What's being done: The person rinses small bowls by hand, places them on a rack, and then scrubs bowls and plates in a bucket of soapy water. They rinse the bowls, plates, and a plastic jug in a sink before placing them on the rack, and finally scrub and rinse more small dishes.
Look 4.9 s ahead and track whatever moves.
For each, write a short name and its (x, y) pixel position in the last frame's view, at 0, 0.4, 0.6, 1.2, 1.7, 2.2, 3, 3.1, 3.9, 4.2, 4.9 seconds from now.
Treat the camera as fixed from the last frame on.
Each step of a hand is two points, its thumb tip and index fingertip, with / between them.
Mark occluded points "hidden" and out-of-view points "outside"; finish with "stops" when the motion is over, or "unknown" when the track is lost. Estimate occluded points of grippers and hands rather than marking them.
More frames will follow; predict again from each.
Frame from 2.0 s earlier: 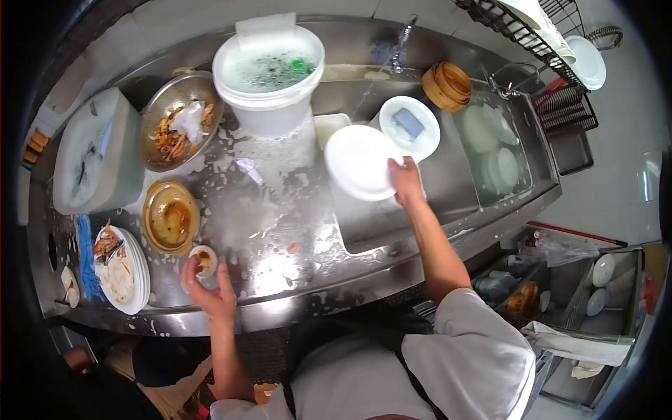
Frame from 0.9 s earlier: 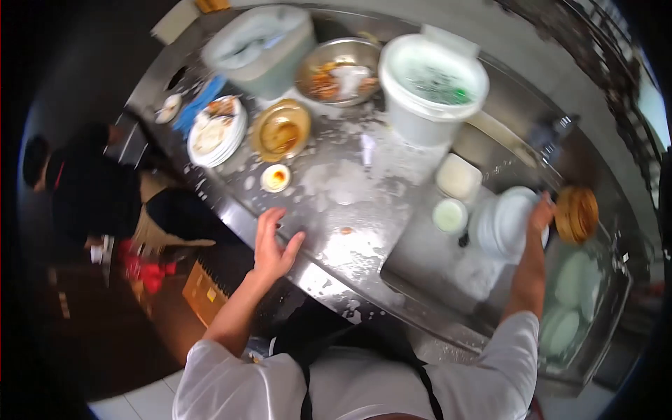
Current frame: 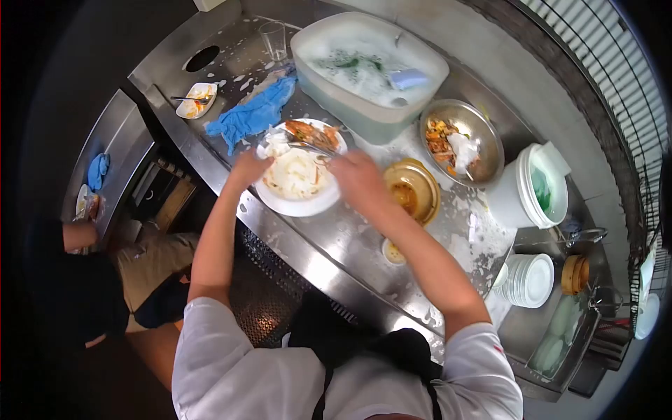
small white plate: (539, 279) (539, 279) (539, 279) (539, 279) (539, 279) (539, 279) (539, 279) (539, 279) (552, 276) (554, 292) (549, 280)
stack of large dirty white plates: (300, 168) (293, 163) (293, 163) (303, 170) (310, 172) (402, 194) (411, 210) (424, 226) (524, 313) (537, 289) (537, 284)
shrimp shell scraps: (313, 134) (313, 134) (313, 134) (313, 134) (313, 133) (412, 155) (474, 164) (474, 164) hidden hidden hidden
left hand: (272, 160)/(255, 150) (264, 140)/(258, 121) (288, 151)/(294, 137) (275, 158)/(275, 157) (272, 183)/(285, 174) (354, 209)/(360, 189) (374, 216)/(379, 194) (386, 232)/(391, 205) (517, 321)/(516, 300) (536, 296)/(534, 279) (530, 298)/(523, 287)
right hand: (339, 173)/(339, 170) (301, 159)/(305, 154) (307, 164)/(310, 163) (374, 75)/(387, 76) (343, 142)/(359, 144) (363, 271)/(357, 211) (510, 206)/(513, 184) (538, 247)/(540, 244) (557, 293)/(554, 288) (559, 304)/(558, 301) (552, 298)/(557, 295)

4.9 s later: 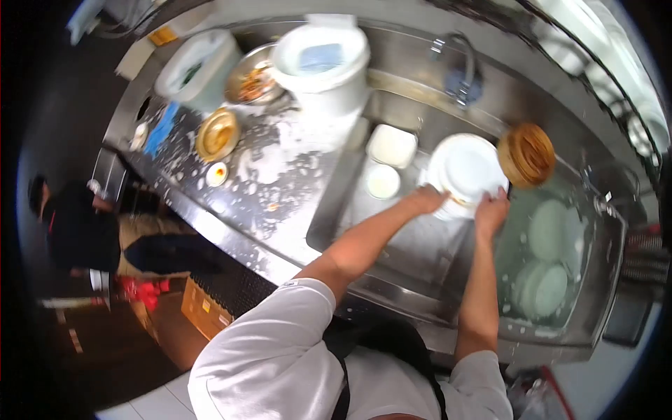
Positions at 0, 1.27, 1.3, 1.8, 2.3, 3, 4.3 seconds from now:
blue sponge: (320, 58) (320, 58) (320, 58) (320, 58) (320, 58) (309, 40) (272, 174)
tan clay pot: (217, 134) (369, 169) (376, 163) (394, 155) (414, 153) (284, 168) (277, 164)
left hand: (446, 202)/(434, 190) (345, 175)/(351, 165) (361, 172)/(365, 162) (376, 159)/(368, 151) (402, 161)/(414, 157) (259, 182)/(260, 169) (254, 179)/(245, 166)
right hand: (487, 195)/(499, 190) (405, 132)/(405, 132) (387, 139)/(387, 139) (383, 160)/(382, 153) (439, 88)/(448, 86) (317, 45)/(312, 33) (278, 175)/(278, 172)

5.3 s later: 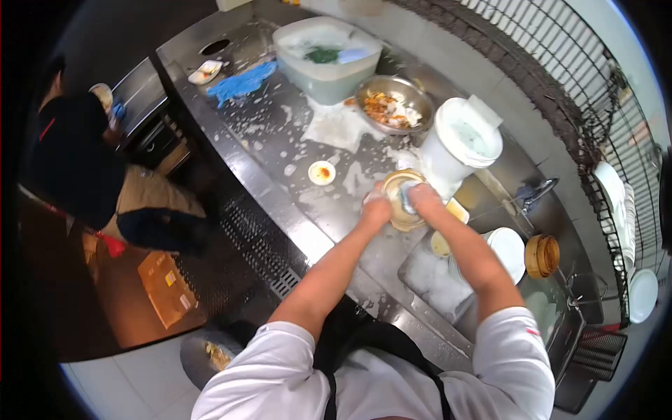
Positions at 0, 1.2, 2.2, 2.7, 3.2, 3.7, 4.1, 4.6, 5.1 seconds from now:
blue sponge: (407, 195) (411, 174) (401, 171) (376, 201) (416, 194) (442, 192) (484, 129) (475, 128) (460, 131)
tan clay pot: (403, 199) (399, 212) (391, 205) (393, 201) (383, 204) (408, 196) (388, 194) stops
small white sauce dish: (321, 172) (321, 172) (321, 172) (321, 172) (321, 172) (321, 172) (321, 172) (329, 164) (417, 167)
left hand: (386, 195)/(381, 184) (396, 186)/(396, 183) (383, 192)/(386, 176) (385, 193)/(381, 178) (376, 194)/(374, 185) (391, 183)/(385, 176) (360, 179)/(352, 175) (329, 184)/(336, 162) (429, 177)/(422, 161)
right hand: (407, 199)/(409, 197) (412, 190)/(423, 171) (403, 179)/(414, 166) (373, 209)/(379, 192) (422, 204)/(421, 190) (437, 187)/(445, 186) (479, 118)/(489, 123) (473, 128)/(482, 124) (524, 195)/(533, 200)

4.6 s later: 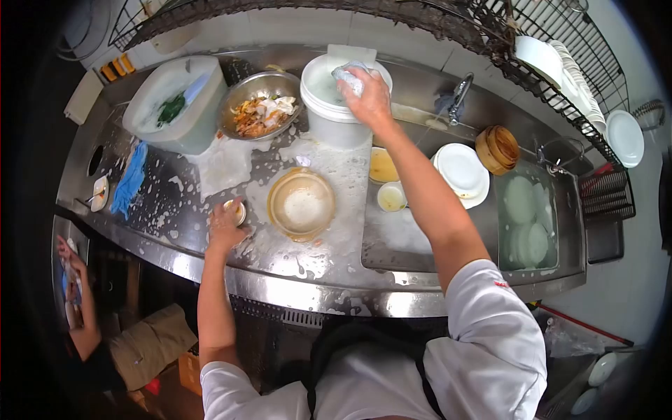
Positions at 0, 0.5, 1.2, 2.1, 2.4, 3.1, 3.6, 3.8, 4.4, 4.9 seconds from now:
blue sponge: (350, 78) (337, 90) (337, 90) (337, 90) (337, 90) (337, 90) hidden hidden hidden hidden
tan clay pot: (301, 204) (301, 204) (301, 204) (301, 204) (301, 204) (517, 201) (498, 208) (505, 204) (521, 191) (622, 271)
small white sauce dish: (234, 212) (300, 172) (390, 182) (380, 81) (370, 102) hidden hidden hidden hidden hidden
left hand: (246, 230)/(238, 206) (319, 176)/(304, 161) (389, 165)/(396, 170) (399, 81)/(374, 68) (346, 95)/(311, 84) (511, 215)/(517, 188) (490, 211)/(491, 198) (501, 212)/(497, 200) (504, 206)/(504, 203) (600, 237)/(600, 226)
right hand: (340, 86)/(349, 73) (444, 110)/(456, 109) (402, 167)/(396, 168) (440, 131)/(442, 128) (363, 186)/(363, 184) (520, 193)/(517, 193) (508, 210)/(506, 206) (520, 201)/(521, 196) (548, 202)/(548, 195) (618, 286)/(622, 283)

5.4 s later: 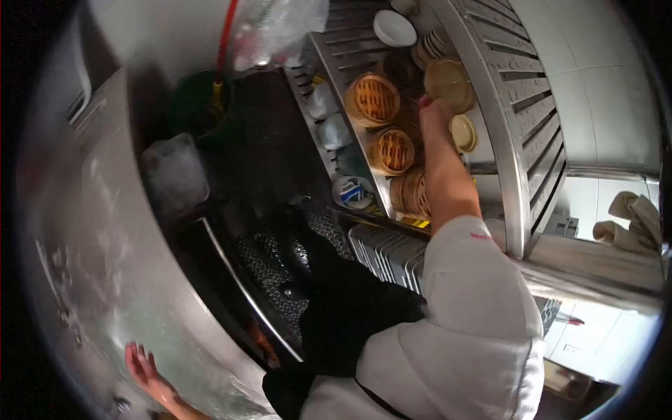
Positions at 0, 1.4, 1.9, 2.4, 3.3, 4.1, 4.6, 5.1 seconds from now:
white bowl: hidden hidden hidden (202, 336) hidden (210, 361) (199, 350) (187, 359)
large white bowl: hidden hidden hidden (188, 317) hidden (196, 342) (187, 334) (178, 344)
left hand: (137, 355)/(128, 346) (179, 324)/(176, 322) (208, 343)/(209, 338) (213, 347)/(214, 342) unknown
right hand: (441, 99)/(440, 95) (137, 373)/(129, 362) unknown

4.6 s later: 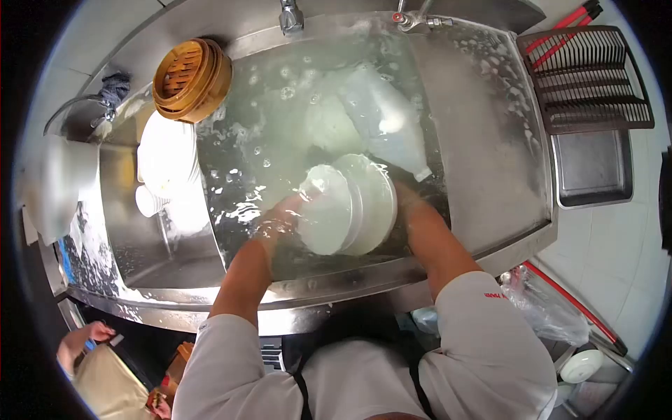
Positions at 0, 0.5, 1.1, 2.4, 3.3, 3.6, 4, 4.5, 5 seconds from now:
white bowl: (324, 209) (323, 194) (330, 197) (362, 210) (387, 210) (396, 203) (446, 194) (535, 360) (500, 347)
large white bowl: (352, 208) (351, 197) (358, 196) hidden hidden hidden hidden (516, 243) (519, 323)
right hand: (375, 172)/(364, 174) (376, 172)/(365, 175) (380, 167)/(368, 170) (372, 182)/(386, 167) (377, 225)/(380, 221) (397, 220)/(389, 213) (485, 232)/(484, 232) (520, 373)/(524, 363) (497, 337)/(496, 338)

